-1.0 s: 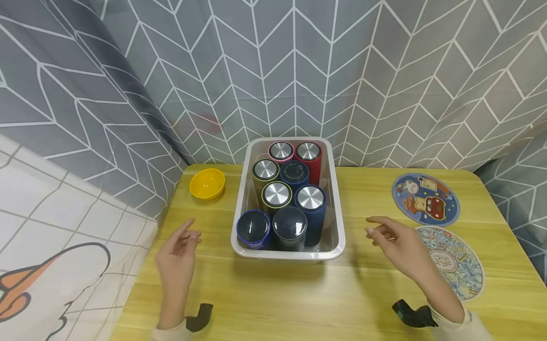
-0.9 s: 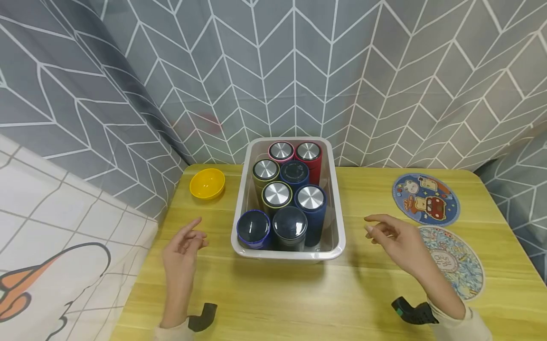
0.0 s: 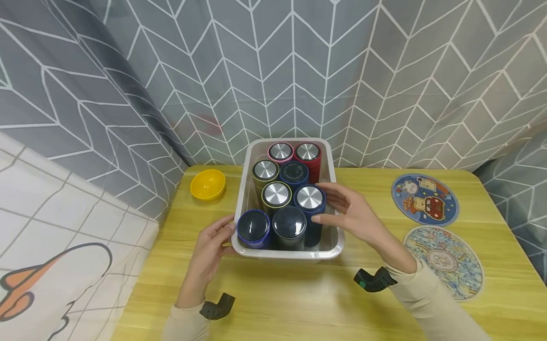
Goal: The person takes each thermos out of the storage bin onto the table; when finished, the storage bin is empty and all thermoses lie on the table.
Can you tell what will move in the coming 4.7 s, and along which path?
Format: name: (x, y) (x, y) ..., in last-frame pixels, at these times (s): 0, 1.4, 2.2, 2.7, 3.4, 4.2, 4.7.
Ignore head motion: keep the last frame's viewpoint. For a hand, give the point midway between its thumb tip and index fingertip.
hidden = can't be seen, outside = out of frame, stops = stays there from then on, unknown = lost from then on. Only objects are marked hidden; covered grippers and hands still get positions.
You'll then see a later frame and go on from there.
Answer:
navy thermos with silver lid: (311, 212) (321, 200) (381, 166) (395, 166) (384, 169) (376, 171) (376, 171)
left hand: (233, 222) (235, 222) (235, 222) (235, 221) (238, 211) (232, 212) (224, 214)
right hand: (314, 202) (321, 189) (404, 150) (405, 147) (394, 146) (353, 144) (301, 158)

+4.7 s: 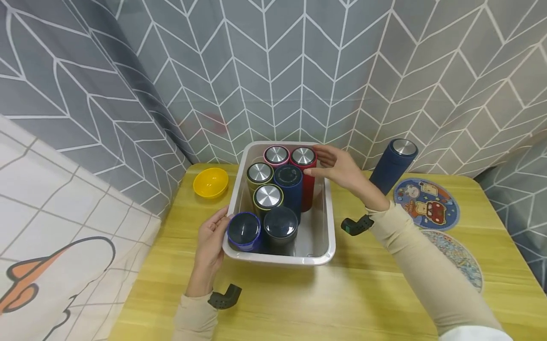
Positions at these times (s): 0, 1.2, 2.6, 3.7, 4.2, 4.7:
red thermos: (306, 174) (305, 178) (374, 160) (358, 173) stops
right hand: (307, 159) (299, 162) (387, 129) (363, 151) (362, 154) (367, 152)

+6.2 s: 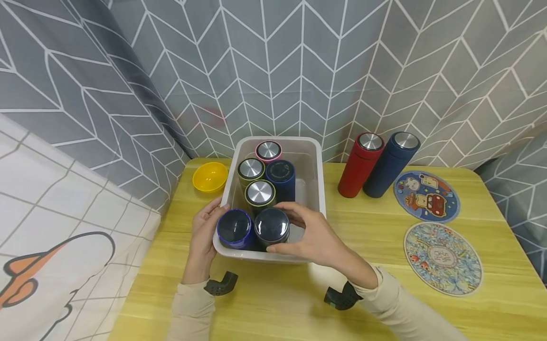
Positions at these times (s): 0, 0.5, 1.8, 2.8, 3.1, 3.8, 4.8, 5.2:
black thermos: (273, 228) (272, 231) (341, 192) (362, 191) (346, 187) (333, 170) (333, 165) (333, 165)
right hand: (268, 230) (267, 235) (355, 180) (368, 170) (347, 165) (333, 153) (333, 146) (334, 145)

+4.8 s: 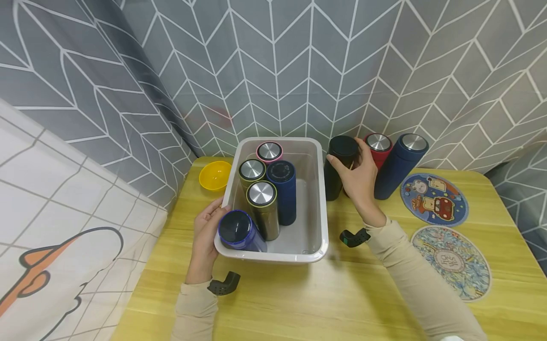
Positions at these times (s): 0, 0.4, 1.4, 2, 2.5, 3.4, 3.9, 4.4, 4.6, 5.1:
right hand: (339, 147) (340, 147) (341, 145) (322, 154) (300, 161) (278, 174) (277, 177) (277, 176) (278, 177) (282, 177)

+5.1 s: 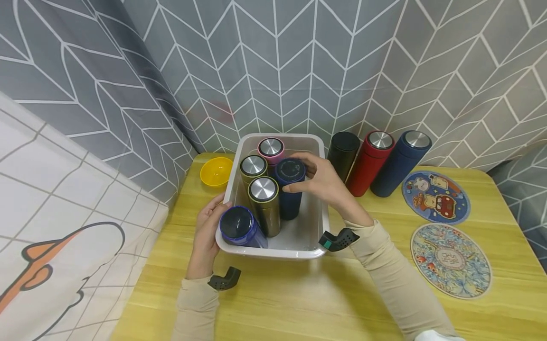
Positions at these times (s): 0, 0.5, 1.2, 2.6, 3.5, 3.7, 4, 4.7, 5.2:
navy thermos with dark lid: (291, 187) (296, 182) (308, 173) (389, 189) (406, 193) stops
right hand: (284, 174) (293, 167) (311, 159) (406, 169) (418, 174) (418, 174) (419, 173) (420, 173) (425, 169)

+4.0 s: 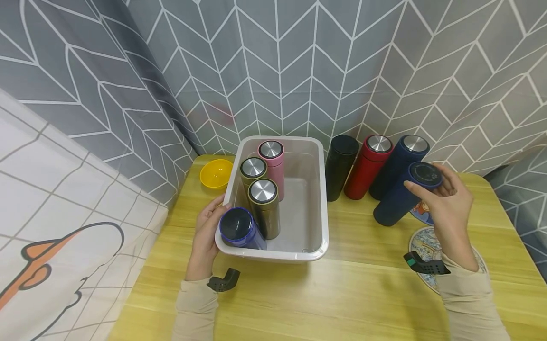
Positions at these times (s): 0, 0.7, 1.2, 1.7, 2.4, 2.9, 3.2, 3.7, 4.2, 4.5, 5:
right hand: (417, 176) (418, 176) (423, 172) (418, 166) (320, 202) (271, 227) (253, 230) (236, 230) (226, 229) stops

